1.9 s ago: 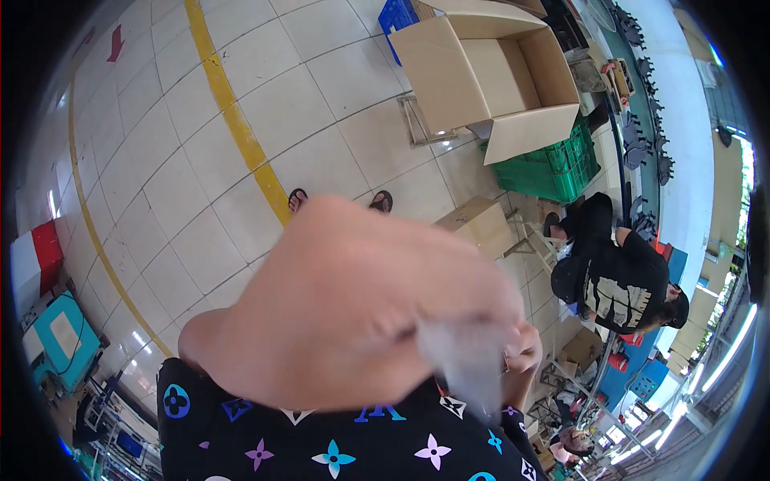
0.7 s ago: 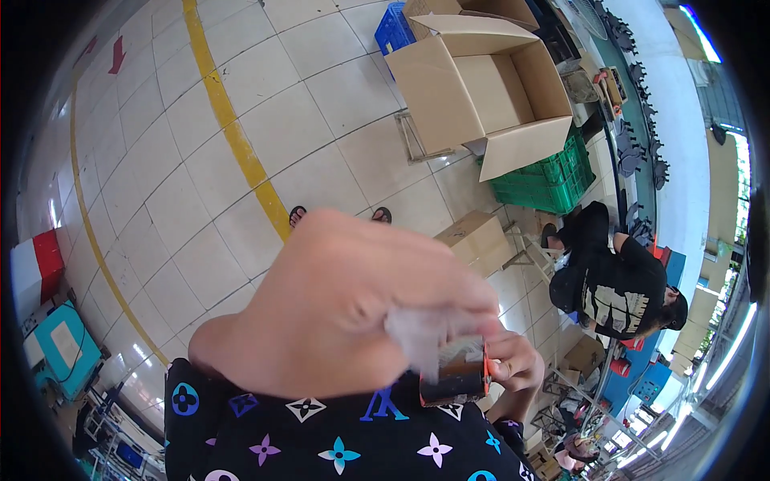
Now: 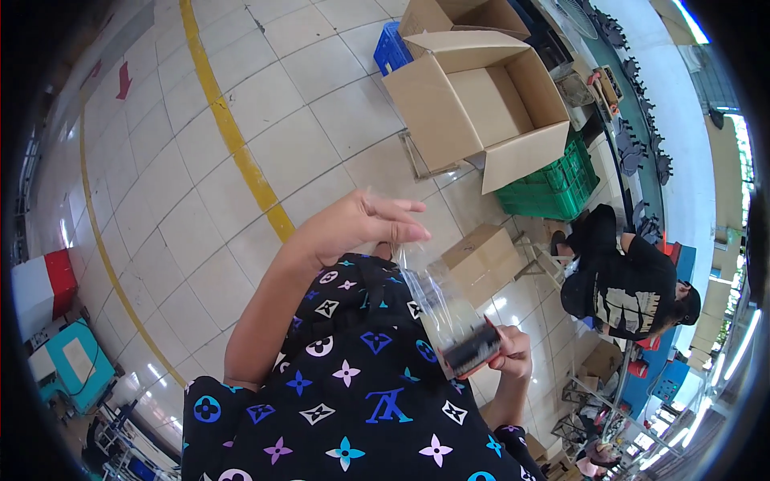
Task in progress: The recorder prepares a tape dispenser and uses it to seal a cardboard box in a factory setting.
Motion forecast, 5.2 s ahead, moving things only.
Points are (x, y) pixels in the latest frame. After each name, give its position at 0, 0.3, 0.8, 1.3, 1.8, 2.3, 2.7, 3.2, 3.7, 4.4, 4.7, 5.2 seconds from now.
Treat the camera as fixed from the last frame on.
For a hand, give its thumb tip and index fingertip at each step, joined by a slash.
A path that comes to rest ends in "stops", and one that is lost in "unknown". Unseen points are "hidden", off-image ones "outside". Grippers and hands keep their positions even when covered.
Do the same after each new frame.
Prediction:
orange tape dispenser with clear tape roll: (470, 350) (463, 320) (475, 299) (529, 260) (484, 325) (436, 318) (435, 324) (436, 327) (455, 292) (468, 320) (472, 392) (468, 400)
left hand: (415, 233)/(418, 233) (382, 227)/(382, 222) (368, 186)/(368, 183) (550, 27)/(534, 34) (492, 61)/(477, 63) (404, 77)/(395, 83) (375, 66)/(371, 77) (334, 66)/(337, 78) (304, 95)/(260, 75) (426, 369)/(448, 287) (413, 420)/(461, 377) (411, 394)/(421, 373)
right hand: (491, 369)/(489, 334) (494, 330)/(485, 295) (501, 305)/(489, 273) (590, 251)/(550, 224) (526, 370)/(498, 277) (480, 348)/(438, 289) (469, 379)/(434, 277) (467, 382)/(428, 280) (527, 292)/(458, 273) (474, 374)/(490, 264) (512, 403)/(506, 361) (491, 428)/(506, 421)

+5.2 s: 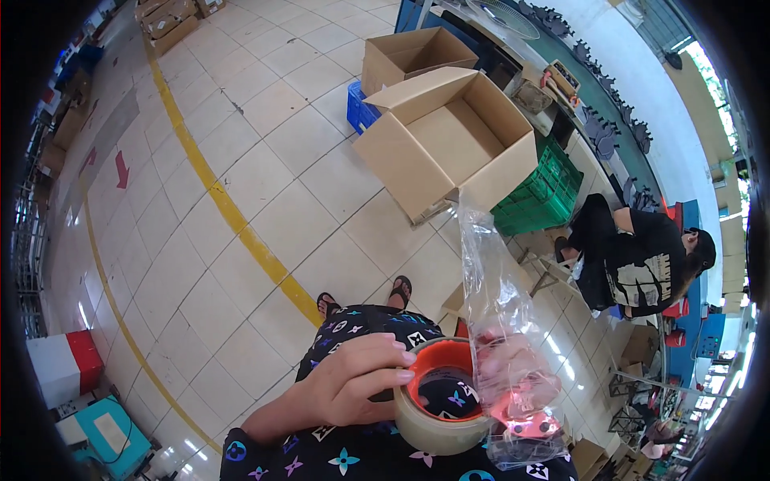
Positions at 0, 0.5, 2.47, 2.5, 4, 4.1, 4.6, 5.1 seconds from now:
orange tape dispenser with clear tape roll: (463, 397) (453, 342) (443, 306) (441, 305) (414, 252) (415, 253) (403, 245) (428, 264)
left hand: (416, 403)/(410, 374) (402, 381)/(400, 317) (415, 344)/(413, 300) (416, 341)/(414, 299) (373, 262)/(418, 283) (372, 260)/(418, 280) (382, 281)/(382, 251) (405, 291)/(395, 250)
right hand: (492, 420)/(504, 411) (476, 402)/(485, 286) (465, 333)/(459, 261) (465, 332)/(458, 261) (471, 267)/(438, 239) (456, 281)/(430, 251) (438, 286)/(428, 249) (481, 250)/(449, 267)

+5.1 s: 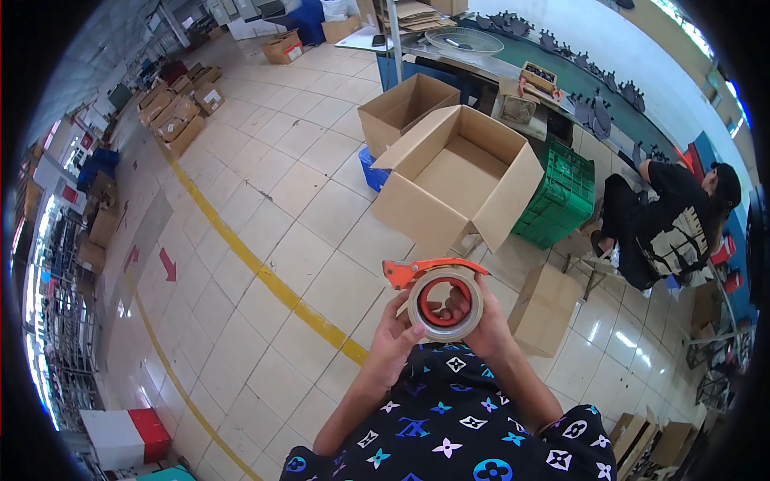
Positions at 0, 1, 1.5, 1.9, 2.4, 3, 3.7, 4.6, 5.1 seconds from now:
orange tape dispenser with clear tape roll: (440, 297) (430, 321) (426, 358) (422, 357) (459, 290) (433, 255) (408, 282) (455, 199) (453, 206)
large open cardboard box with flaps: (457, 178) (457, 178) (457, 178) (457, 178) (457, 178) (457, 178) (457, 178) (465, 163) (467, 168)
left hand: (422, 324)/(413, 292) (409, 357)/(420, 320) (403, 383)/(414, 309) (348, 303)/(370, 291) (344, 236)/(349, 237) (360, 221)/(364, 219) (378, 224)/(378, 224) (387, 166)/(388, 167) (411, 172)/(413, 167)
right hand: (485, 272)/(460, 295) (472, 300)/(440, 299) (452, 361)/(444, 346) (447, 364)/(445, 348) (498, 288)/(486, 291) (443, 263)/(448, 259) (405, 291)/(416, 286) (453, 219)/(459, 210) (446, 227)/(452, 213)

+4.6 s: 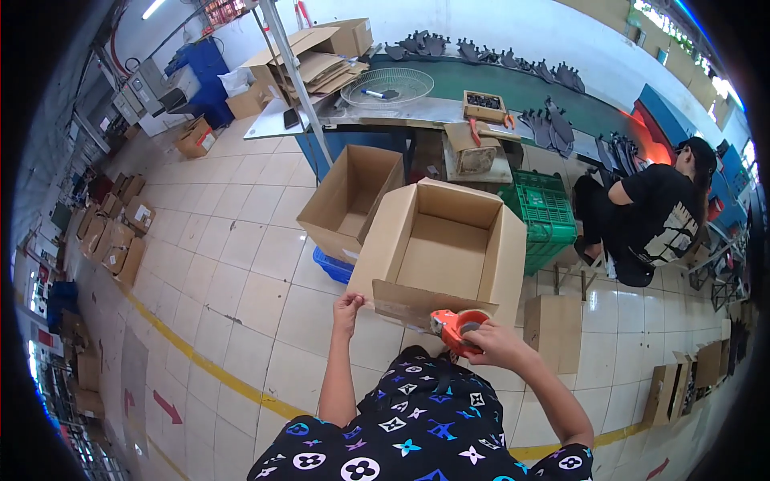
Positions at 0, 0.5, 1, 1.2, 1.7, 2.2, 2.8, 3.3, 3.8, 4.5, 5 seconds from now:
orange tape dispenser with clear tape roll: (461, 331) (461, 338) (460, 332) (455, 344) (475, 338) (495, 339) (512, 347) (501, 360) (505, 354) (512, 346) (513, 348)
left hand: (361, 293)/(361, 293) (389, 291)/(389, 283) (371, 285)/(383, 283) (361, 280)/(383, 287) (357, 285)/(375, 288) (355, 286)/(369, 284) (356, 284)/(369, 285) (359, 283)/(371, 284) (361, 281)/(374, 283) (360, 288)/(378, 285) (362, 278)/(383, 289)
right hand: (468, 355)/(470, 342) (462, 364)/(463, 347) (460, 358)/(465, 346) (463, 372)/(469, 358) (487, 366)/(489, 349) (513, 364)/(510, 346) (531, 356)/(517, 351) (513, 390)/(509, 356) (515, 360)/(518, 338) (524, 355)/(529, 330) (529, 382)/(530, 342)

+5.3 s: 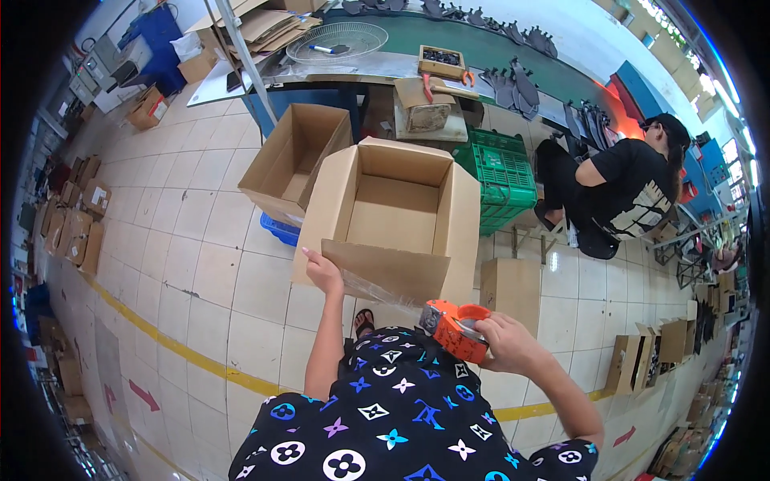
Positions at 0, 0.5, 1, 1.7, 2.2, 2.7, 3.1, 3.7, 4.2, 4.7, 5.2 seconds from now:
orange tape dispenser with clear tape roll: (457, 331) (454, 306) (449, 291) (486, 331) (491, 318) (490, 319) (482, 340) (482, 348) (478, 345) (495, 308) (495, 302)
large open cardboard box with flaps: (392, 219) (387, 220) (391, 220) (392, 223) (394, 222) (395, 224) (412, 225) (398, 222) (415, 220) (406, 221) (406, 221)
left hand: (304, 248)/(324, 264) (305, 252)/(326, 265) (310, 254)/(329, 269) (301, 259)/(319, 272) (302, 260)/(320, 272) (304, 264)/(328, 273) (285, 242)/(308, 239) (469, 308)/(476, 291) (475, 311)/(474, 289) (470, 309)/(462, 294) (461, 295)/(451, 299)
right hand: (479, 354)/(476, 322) (447, 341)/(449, 315) (442, 307)/(446, 297) (501, 340)/(500, 327) (502, 326)/(504, 315) (489, 333)/(499, 325) (480, 353)/(489, 343) (473, 361)/(485, 356) (469, 360)/(481, 358) (490, 321)/(499, 318) (497, 314)/(506, 306)

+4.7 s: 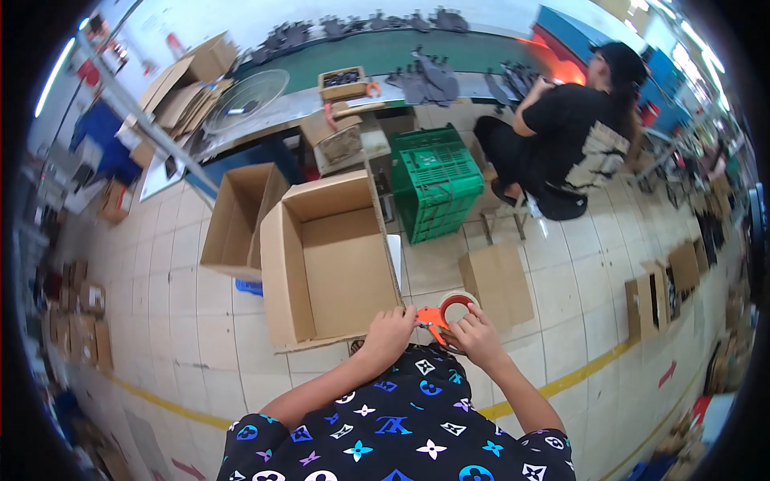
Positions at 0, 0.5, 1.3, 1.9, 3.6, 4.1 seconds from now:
orange tape dispenser with clear tape roll: (448, 321) (444, 316) (395, 357) (401, 336) (396, 344) (397, 331)
large open cardboard box with flaps: (337, 265) (337, 265) (299, 279) (307, 279) (304, 283) (300, 283)
left hand: (420, 330)/(407, 317) (406, 318)/(395, 325) (336, 352)/(338, 330) (367, 342)/(346, 327) (336, 319)/(332, 325) (334, 319)/(330, 324)
right hand: (447, 334)/(456, 329) (451, 327)/(459, 316) (393, 334)/(398, 347) (404, 351)/(412, 331) (384, 341)/(389, 336) (385, 339)/(384, 316)

